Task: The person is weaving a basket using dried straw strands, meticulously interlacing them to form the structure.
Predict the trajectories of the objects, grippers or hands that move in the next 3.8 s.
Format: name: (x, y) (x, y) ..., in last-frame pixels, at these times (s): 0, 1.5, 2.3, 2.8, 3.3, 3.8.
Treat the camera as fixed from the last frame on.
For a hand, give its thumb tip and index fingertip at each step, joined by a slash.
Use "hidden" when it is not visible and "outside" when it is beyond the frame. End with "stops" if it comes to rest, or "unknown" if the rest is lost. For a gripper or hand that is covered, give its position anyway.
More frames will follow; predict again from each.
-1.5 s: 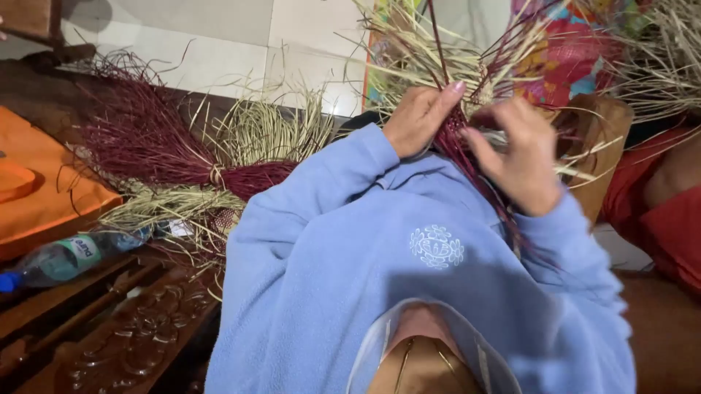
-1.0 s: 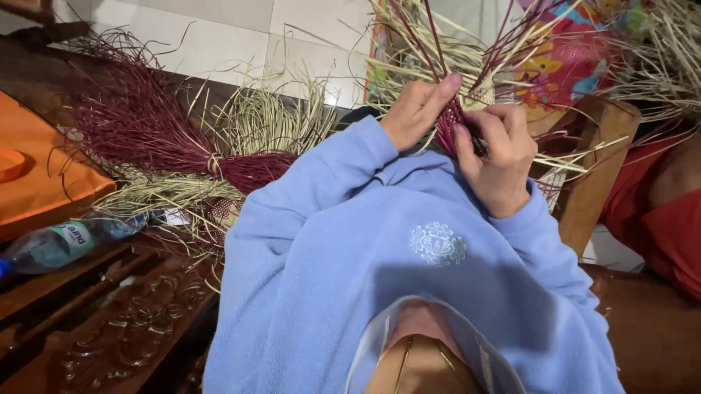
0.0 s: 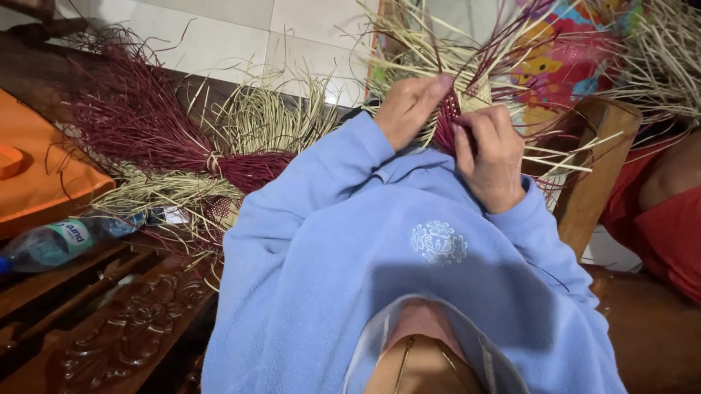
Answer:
partly woven straw basket: (460, 105) (481, 105) (416, 147) (253, 209) stops
tied bundle of maroon straw: (184, 149) (184, 149) (184, 149) (184, 149) (167, 156) (167, 164)
left hand: (445, 81)/(419, 107) (469, 100)/(460, 105) (488, 98)/(472, 106) (260, 104)/(248, 95) (268, 160)/(275, 152) (245, 141)/(256, 123)
right hand: (457, 121)/(464, 120) (469, 99)/(478, 94) (457, 164)/(486, 172) (526, 130)/(533, 134) unknown

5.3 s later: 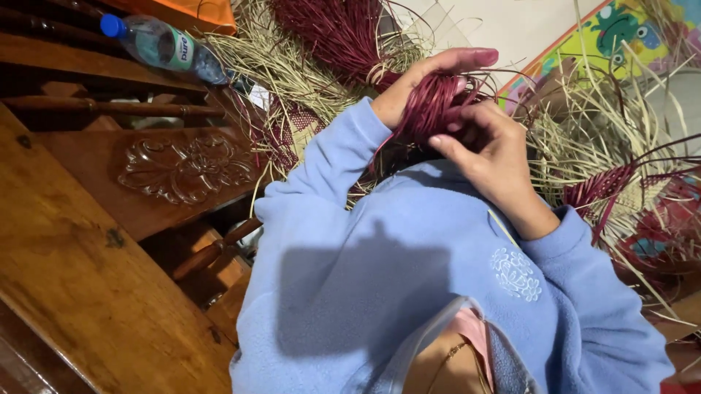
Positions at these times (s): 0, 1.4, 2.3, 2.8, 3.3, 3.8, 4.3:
tied bundle of maroon straw: (370, 66) (370, 64) (367, 62) (376, 53) (383, 57) (365, 50) (410, 76)
left hand: (465, 91)/(490, 58) (465, 115)/(480, 79) (472, 96)/(478, 51) (471, 88)/(482, 55) (432, 101)/(440, 64) (407, 84)/(398, 85) (397, 93)/(409, 47)
right hand: (434, 137)/(446, 118) (449, 126)/(456, 134) (448, 131)/(449, 127) (453, 122)/(453, 113) (457, 133)/(453, 129) outside outside

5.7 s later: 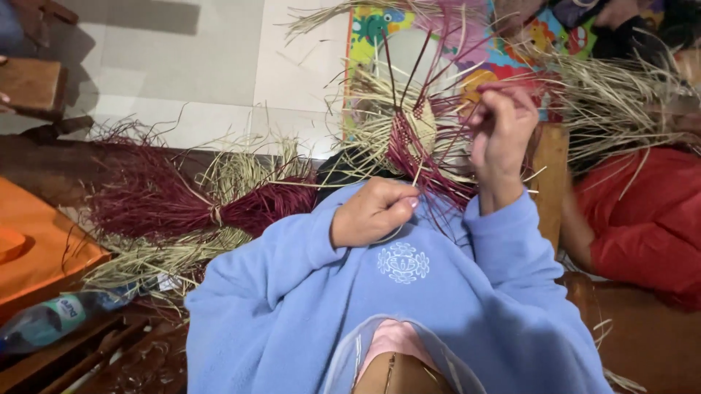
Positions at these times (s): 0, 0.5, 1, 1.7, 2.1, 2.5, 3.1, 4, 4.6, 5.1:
single maroon straw strand: (449, 159) (383, 187) (323, 195) (409, 231) (409, 237) (409, 222) (413, 227) (366, 238) (297, 244) (370, 181)
left hand: (415, 200)/(401, 216) (343, 221)/(325, 241) (247, 240)/(238, 256) (404, 188)/(385, 217) (398, 176)/(373, 203) (402, 164)/(379, 193) (402, 169)/(382, 196) (353, 166)/(336, 201) (270, 162)/(266, 203) (343, 184)/(342, 191)
right hand: (484, 92)/(488, 93) (555, 66)/(552, 66) (609, 76)/(610, 68) (437, 200)/(412, 172) (410, 170)/(401, 163) (424, 138)/(411, 135) (480, 77)/(470, 73) (586, 39)/(582, 40) (629, 74)/(620, 77) (647, 75)/(633, 74)

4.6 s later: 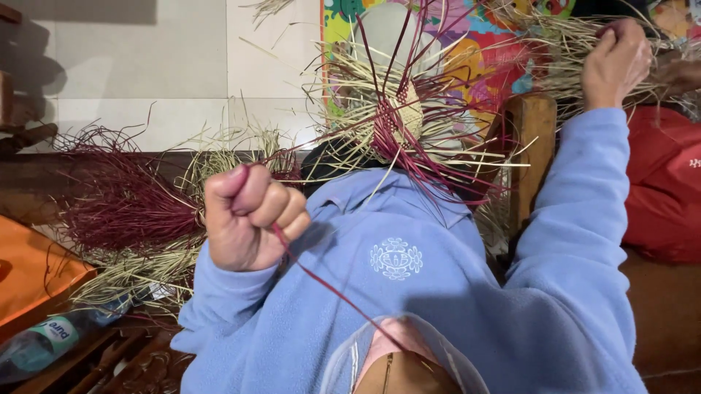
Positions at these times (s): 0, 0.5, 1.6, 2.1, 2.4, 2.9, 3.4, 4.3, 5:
single maroon straw strand: (285, 243) (355, 169) (375, 160) (270, 152) (288, 126) (381, 213) (387, 211) (319, 140) (396, 200)
left hand: (241, 168)/(243, 211) (325, 179)/(325, 185) (354, 188)/(339, 216) (164, 199)/(178, 231) (232, 180)/(228, 210) (368, 154)/(352, 187) (375, 152)/(354, 184) (261, 166)/(253, 206) (393, 187)/(385, 190)
right hand: (613, 35)/(604, 38) (632, 35)/(618, 35) (461, 70)/(451, 80) (536, 42)/(524, 49) (587, 21)/(592, 13) (388, 154)/(374, 147) (394, 124)/(391, 121) (624, 20)/(611, 25) (421, 162)/(404, 149)

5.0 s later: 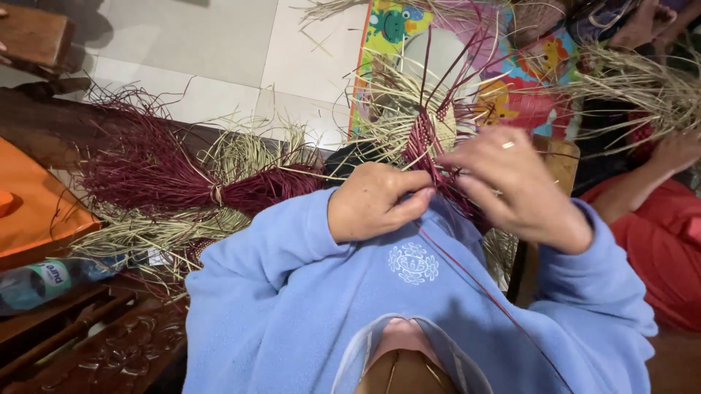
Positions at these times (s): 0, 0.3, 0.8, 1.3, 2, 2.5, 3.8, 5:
single maroon straw strand: (429, 208) (430, 199) (377, 230) (283, 104) (436, 133) (512, 138) (459, 144) (460, 178)
left hand: (429, 195)/(418, 197) (429, 194)/(417, 200) (361, 163)/(355, 195) (66, 148)/(92, 171) (427, 139)/(430, 125) (429, 156)/(435, 151) (450, 155)/(452, 154) (426, 206)/(405, 215)
right hand: (463, 176)/(446, 162) (452, 181)/(444, 176) (541, 85)/(527, 88) (595, 95)/(580, 94) (440, 180)/(443, 135) (530, 138)/(527, 138) (459, 151)/(456, 140) (571, 77)/(567, 72)

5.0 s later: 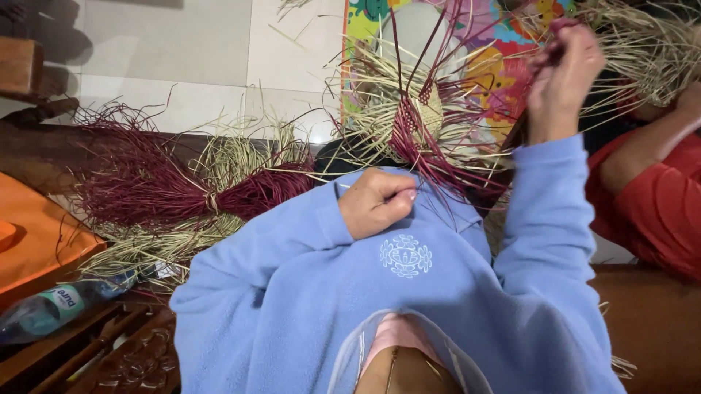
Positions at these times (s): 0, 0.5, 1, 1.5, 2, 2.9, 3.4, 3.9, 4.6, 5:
single maroon straw strand: (449, 159) (415, 196) (402, 177) (409, 152) (423, 139) (407, 152) (394, 178) (464, 122) (505, 227) (484, 138)
left hand: (412, 195)/(392, 206) (381, 216)/(360, 230) (382, 186)/(373, 205) (411, 146)/(394, 172) (404, 144)/(380, 168) (358, 183)/(330, 206) (312, 217)/(302, 244) (412, 140)/(395, 134) (446, 127)/(486, 82) (420, 113)/(420, 110)
right hand: (559, 35)/(555, 30) (698, 24)/(697, 26) (665, 60)/(669, 38) (418, 145)/(401, 136) (443, 98)/(436, 91) outside unknown

